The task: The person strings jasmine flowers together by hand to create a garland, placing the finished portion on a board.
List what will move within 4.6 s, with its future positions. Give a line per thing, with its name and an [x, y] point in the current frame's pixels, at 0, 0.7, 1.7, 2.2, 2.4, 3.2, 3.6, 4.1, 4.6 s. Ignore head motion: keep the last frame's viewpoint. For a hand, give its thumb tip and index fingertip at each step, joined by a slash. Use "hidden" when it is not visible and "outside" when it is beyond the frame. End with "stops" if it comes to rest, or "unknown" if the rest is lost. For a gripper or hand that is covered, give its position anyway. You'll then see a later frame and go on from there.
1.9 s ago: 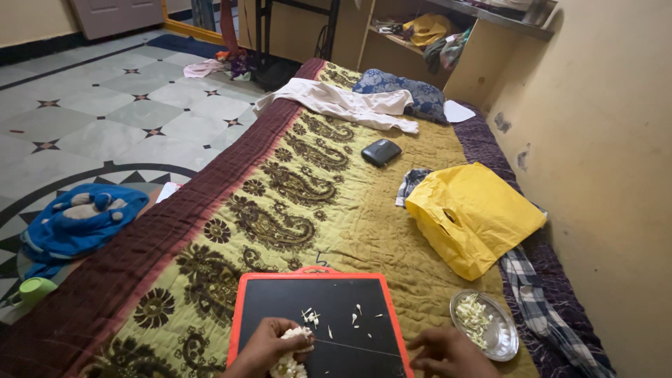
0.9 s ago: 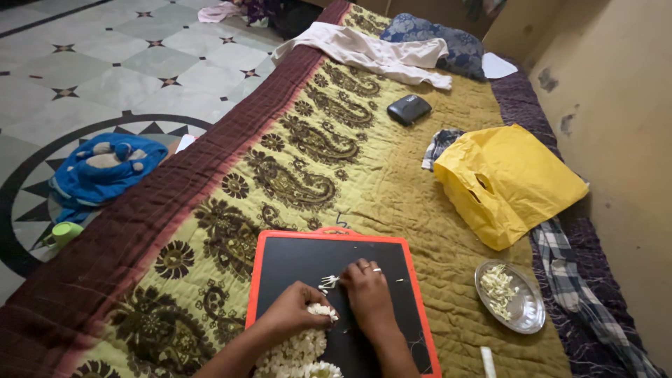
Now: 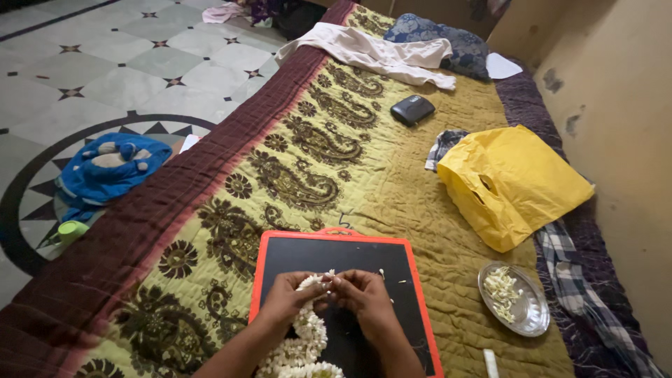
white jasmine garland: [304, 336] [298, 343] [300, 334] [303, 319] [303, 319] [301, 331] [301, 329] [300, 329] [303, 316]
small pinch of jasmine buds: [331, 276] [336, 293] hidden hidden hidden hidden hidden hidden hidden
left hand: [323, 284]/[330, 283] [331, 298]/[332, 303] [316, 276]/[322, 276] [315, 275]/[322, 275] [315, 275]/[321, 276] [318, 277]/[323, 276] [314, 271]/[319, 271] [316, 276]/[322, 277] [316, 278]/[322, 281]
right hand: [336, 278]/[332, 280] [344, 297]/[347, 294] [345, 268]/[346, 265] [330, 281]/[328, 274] [327, 283]/[325, 276] [328, 280]/[328, 278] [332, 287]/[332, 269] [331, 284]/[329, 275] [326, 284]/[325, 281]

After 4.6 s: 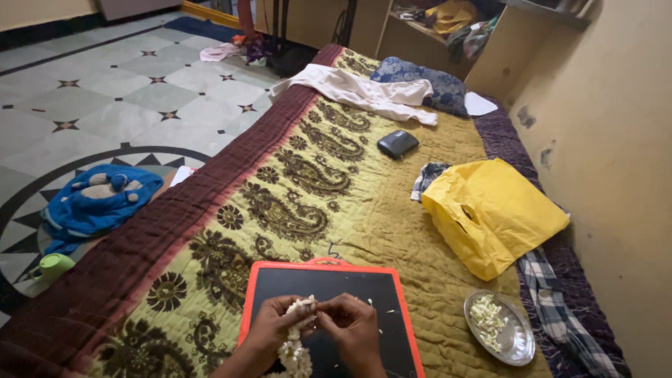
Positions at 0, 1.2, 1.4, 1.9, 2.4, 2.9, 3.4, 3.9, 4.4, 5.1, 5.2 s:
white jasmine garland: [295, 347] [298, 341] [294, 336] [296, 333] [306, 337] [294, 333] stops
thin white thread: hidden [330, 318] [330, 312] [327, 309] [323, 315] [333, 308] [325, 304] hidden hidden [324, 304] [337, 299]
left hand: [309, 307]/[315, 311] [315, 326]/[318, 326] [309, 312]/[313, 314] [307, 309]/[310, 311] [320, 332]/[318, 334] [308, 309]/[312, 310] [312, 309]/[315, 309] [311, 313]/[311, 316] [308, 312]/[321, 303] [304, 306]/[312, 307] [304, 306]/[311, 305]
right hand: [319, 313]/[318, 310] [347, 314]/[347, 320] [344, 307]/[345, 314] [347, 302]/[344, 311] [328, 314]/[331, 313] [347, 302]/[348, 312] [329, 304]/[331, 291] [318, 314]/[317, 301] [323, 315]/[317, 309] [345, 307]/[338, 297] [374, 306]/[369, 290]

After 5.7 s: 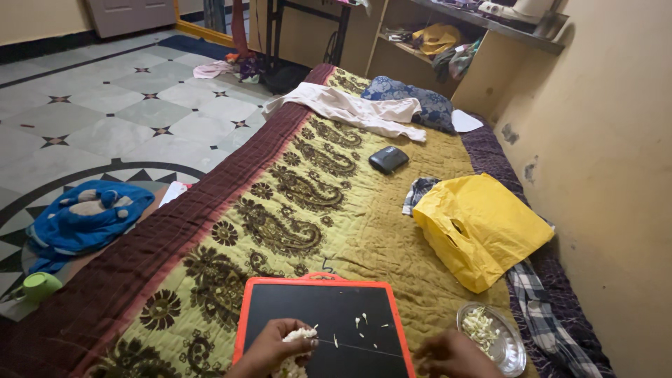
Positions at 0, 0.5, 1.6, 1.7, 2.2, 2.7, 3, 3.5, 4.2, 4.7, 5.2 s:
white jasmine garland: [292, 359] outside outside outside outside [286, 373] outside outside outside stops
thin white thread: [363, 349] hidden outside outside hidden hidden hidden outside outside outside outside
white jasmine bud: [358, 321] hidden [322, 322] [322, 324] [314, 336] [322, 314] [316, 319] hidden hidden hidden hidden
white jasmine bud: hidden hidden hidden hidden hidden hidden hidden [369, 316] [369, 316] [370, 316] [340, 344]
left hand: [314, 345]/[311, 339] outside outside outside outside [303, 326]/[310, 331] [308, 325]/[316, 328] [279, 352]/[285, 351] [306, 325]/[307, 331] stops
right hand: [424, 365]/[424, 361] [336, 335]/[333, 329] [321, 323]/[327, 324] [323, 324]/[328, 325] [320, 338]/[322, 337] [333, 319]/[330, 319] [327, 324]/[329, 318] [393, 330]/[387, 324] [383, 323]/[386, 321] [378, 314]/[373, 314] [348, 345]/[347, 341]

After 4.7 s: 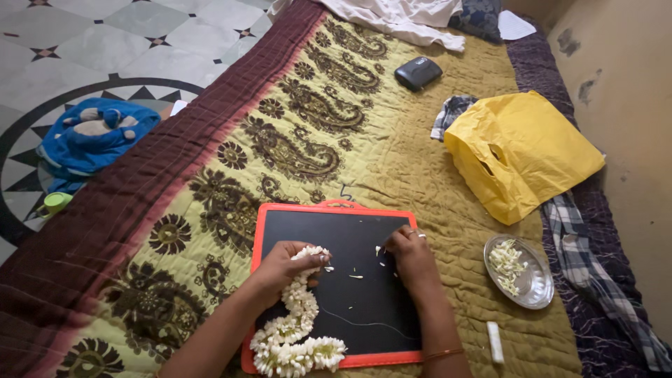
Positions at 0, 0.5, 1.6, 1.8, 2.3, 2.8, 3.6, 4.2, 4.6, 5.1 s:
white jasmine garland: [296, 319] [294, 317] [294, 308] [298, 302] [302, 288] [300, 294] [299, 285] [298, 280] [315, 287] [300, 284]
thin white thread: [362, 323] [348, 320] hidden hidden hidden [342, 261] [333, 247] [331, 255] [336, 257] [343, 253]
white jasmine bud: [386, 248] [354, 273] [324, 256] hidden hidden hidden hidden hidden hidden hidden
left hand: [325, 257]/[324, 263] [321, 256]/[323, 262] [317, 255]/[320, 258] [319, 253]/[324, 258] [319, 255]/[323, 257] [329, 271]/[333, 273] [314, 250]/[313, 249] [309, 242]/[312, 241] [333, 280]/[334, 283] [319, 259]/[322, 257]
right hand: [395, 245]/[389, 246] [363, 275]/[361, 270] [330, 264]/[329, 260] [332, 262]/[331, 258] [324, 265]/[330, 248] [356, 254]/[357, 259] [360, 246]/[353, 253] [355, 258]/[355, 267] [341, 255]/[343, 254] [366, 245]/[362, 252]

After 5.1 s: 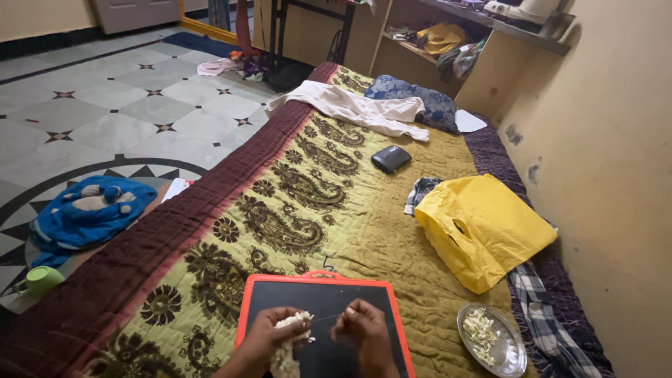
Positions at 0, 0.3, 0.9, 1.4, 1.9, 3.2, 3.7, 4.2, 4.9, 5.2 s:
white jasmine garland: [286, 351] [285, 362] [285, 368] [284, 354] [289, 350] [298, 344] [297, 337] [296, 348] [288, 371] [293, 359]
thin white thread: [328, 317] [324, 309] [314, 322] hidden hidden [369, 357] [365, 356] [359, 357] [351, 360] [350, 355]
handful of loose jasmine buds: [481, 331] [481, 331] [481, 331] [481, 331] [481, 331] [484, 325] [503, 328] [390, 305] [344, 313] [344, 313]
left hand: [304, 323]/[307, 322] [308, 323]/[306, 323] [308, 323]/[312, 328] [302, 323]/[318, 317] [308, 320]/[312, 327] [312, 334]/[313, 331] [310, 333]/[311, 331] [314, 339]/[315, 334] [314, 343]/[311, 344] [316, 343]/[313, 341]
right hand: [349, 309]/[346, 316] [354, 312]/[346, 296] [317, 324]/[318, 308] [315, 330]/[315, 317] [320, 328]/[315, 317] [476, 328]/[484, 319] [500, 334]/[503, 327] [394, 307]/[392, 299] [379, 309]/[385, 310] [374, 310]/[381, 316]

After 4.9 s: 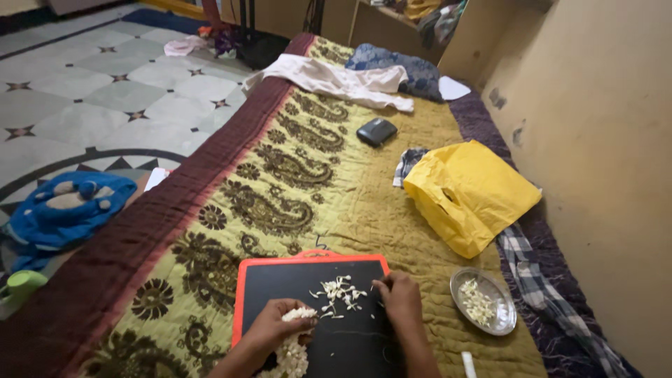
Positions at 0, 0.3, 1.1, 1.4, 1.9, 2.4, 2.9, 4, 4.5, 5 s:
small pinch of jasmine buds: hidden [374, 283] [367, 270] [355, 275] [373, 271] [369, 274] [370, 270] [317, 301] hidden hidden
left hand: [314, 321]/[312, 322] [316, 321]/[313, 319] [319, 319]/[316, 319] [320, 319]/[316, 321] [319, 319]/[316, 320] [319, 320]/[316, 322] [319, 320]/[315, 319] [313, 306]/[319, 310] [309, 299]/[309, 306] [310, 302]/[311, 308]
right hand: [376, 283]/[381, 283] [370, 284]/[378, 290] [370, 274]/[369, 270] [355, 277]/[357, 274] [378, 277]/[379, 274] [377, 271]/[373, 271] [375, 269]/[377, 267] [328, 303]/[332, 298] [370, 290]/[372, 285] [375, 289]/[375, 283]

